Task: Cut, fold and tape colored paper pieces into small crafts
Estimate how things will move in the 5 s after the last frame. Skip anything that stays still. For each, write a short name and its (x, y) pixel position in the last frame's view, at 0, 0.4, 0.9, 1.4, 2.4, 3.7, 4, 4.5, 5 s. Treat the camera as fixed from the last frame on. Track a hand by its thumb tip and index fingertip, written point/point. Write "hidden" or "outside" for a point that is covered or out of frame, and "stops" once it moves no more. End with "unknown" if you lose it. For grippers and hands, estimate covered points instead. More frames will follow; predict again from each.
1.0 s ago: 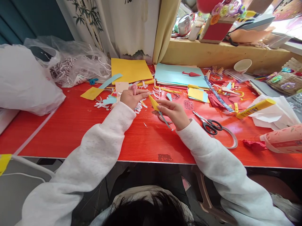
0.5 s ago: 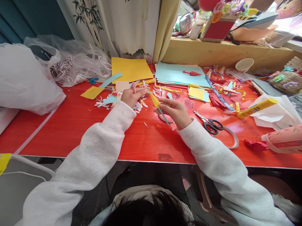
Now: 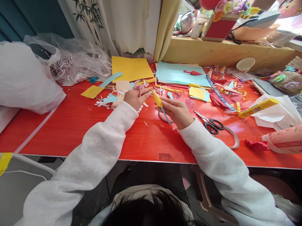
yellow paper spear with blue handle: (159, 102) (159, 102) (159, 101) (159, 101) (154, 103) (156, 108) (157, 109) (156, 108) (157, 105)
left hand: (150, 94)/(151, 88) (151, 88)/(151, 90) (152, 93)/(152, 90) (151, 91)/(150, 80) (155, 89)/(152, 86) (162, 98)/(152, 104) (160, 93)/(153, 100) (158, 91)/(154, 96) (154, 86)/(157, 96)
right hand: (161, 102)/(159, 98) (163, 102)/(159, 99) (162, 102)/(157, 98) (163, 101)/(158, 98) (157, 109)/(156, 105) (156, 107)/(156, 109) (158, 106)/(156, 112) (157, 109)/(157, 109) (158, 107)/(159, 107)

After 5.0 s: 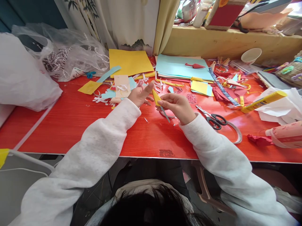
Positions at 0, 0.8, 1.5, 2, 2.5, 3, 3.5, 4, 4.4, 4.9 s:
yellow paper spear with blue handle: (157, 100) (163, 92) (162, 92) (163, 92) (163, 96) (162, 98) (164, 99) (166, 94) (169, 92) (164, 95)
left hand: (154, 79)/(157, 90) (146, 69)/(157, 89) (149, 77)/(149, 78) (161, 92)/(159, 87) (163, 98)/(161, 93) (161, 98)/(157, 95) (159, 97)/(152, 99) (155, 96)/(152, 91) (161, 103)/(161, 76) (153, 85)/(149, 67)
right hand: (158, 102)/(159, 102) (166, 95)/(166, 91) (170, 95)/(166, 92) (168, 96)/(166, 88) (165, 97)/(165, 87) (162, 99)/(167, 97) (167, 96)/(169, 100) (173, 93)/(171, 97) (163, 97)/(163, 105) (168, 91)/(165, 100)

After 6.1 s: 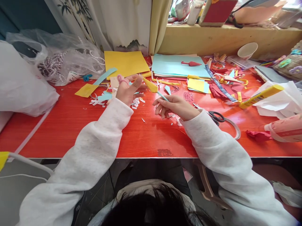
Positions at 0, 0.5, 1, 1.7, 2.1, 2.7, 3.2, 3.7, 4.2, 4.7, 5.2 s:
yellow paper spear with blue handle: (152, 87) (149, 93) (151, 92) (145, 91) (155, 81) (150, 79) (156, 85) (158, 84) (167, 82) (166, 80) (160, 85)
left hand: (143, 76)/(141, 78) (156, 90)/(151, 98) (158, 95)/(153, 102) (155, 91)/(149, 99) (157, 94)/(156, 97) (159, 100)/(150, 105) (165, 107)/(159, 110) (166, 106)/(161, 109) (166, 107)/(162, 112) (164, 110)/(155, 102) (161, 108)/(152, 108)
right hand: (156, 100)/(154, 106) (152, 102)/(154, 109) (151, 103)/(154, 111) (150, 110)/(153, 114) (156, 99)/(152, 105) (151, 107)/(153, 111) (157, 101)/(154, 99) (158, 99)/(157, 100) (159, 96)/(161, 96) (159, 95)/(162, 98) (156, 98)/(158, 101)

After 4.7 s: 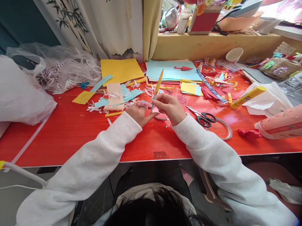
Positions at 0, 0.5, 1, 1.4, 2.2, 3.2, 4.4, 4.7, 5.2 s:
yellow paper spear with blue handle: (158, 86) (153, 90) (156, 90) (161, 92) (155, 115) (159, 91) (160, 92) (160, 91) (152, 86)
left hand: (158, 114)/(149, 106) (155, 112)/(147, 112) (148, 108)/(143, 112) (147, 99)/(143, 108) (151, 104)/(145, 109) (149, 99)/(150, 101) (149, 103)/(148, 94) (150, 104)/(148, 101) (149, 105)/(151, 104)
right hand: (151, 100)/(155, 102) (149, 103)/(152, 106) (151, 100)/(151, 105) (155, 97)/(155, 97) (152, 109)/(146, 110) (154, 98)/(152, 101) (154, 98)/(152, 101) (153, 98)/(152, 102) (152, 101)/(145, 98)

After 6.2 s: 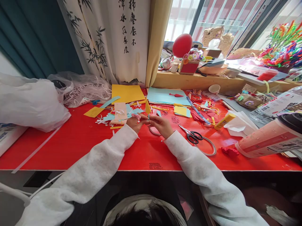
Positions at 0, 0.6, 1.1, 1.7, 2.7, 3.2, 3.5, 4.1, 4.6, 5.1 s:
yellow paper spear with blue handle: (148, 109) (147, 111) (148, 109) (149, 110) (151, 110) (165, 102) (160, 113) (151, 133) stops
thin roll of tape: (155, 129) (155, 129) (155, 129) (155, 129) (155, 129) (152, 125) (148, 117) (146, 112) (146, 115) (147, 117)
left hand: (149, 120)/(147, 119) (150, 121)/(148, 121) (150, 122)/(148, 119) (148, 122)/(148, 119) (149, 122)/(148, 121) (151, 129)/(151, 129) (142, 113)/(142, 114) (146, 116)/(146, 111) (148, 117)/(147, 119) (150, 119)/(149, 116)
right hand: (149, 121)/(147, 119) (149, 122)/(148, 122) (150, 120)/(148, 118) (149, 121)/(148, 120) (154, 119)/(153, 120) (163, 112)/(163, 107) (158, 120)/(157, 116) (152, 119)/(149, 119) (150, 121)/(147, 118) (153, 119)/(150, 119)

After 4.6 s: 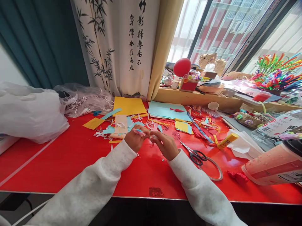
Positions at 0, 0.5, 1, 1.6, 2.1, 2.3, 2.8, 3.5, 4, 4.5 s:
thin roll of tape: (149, 133) (150, 135) (150, 134) (151, 139) (175, 125) (175, 129) (176, 140) (179, 143) stops
left hand: (150, 134)/(149, 136) (152, 136)/(151, 133) (151, 135)/(150, 134) (145, 135)/(147, 139) (148, 141)/(151, 143) (150, 138)/(151, 141) (154, 140)/(155, 139) (151, 137)/(149, 137) (154, 138)/(151, 137) (152, 138)/(149, 132)
right hand: (152, 138)/(148, 134) (155, 136)/(152, 136) (153, 139)/(151, 138) (152, 140)/(150, 141) (174, 124)/(171, 122) (173, 127)/(170, 124) (167, 136)/(175, 124) (152, 147)/(150, 146) (155, 141)/(154, 137) (155, 141)/(154, 131)

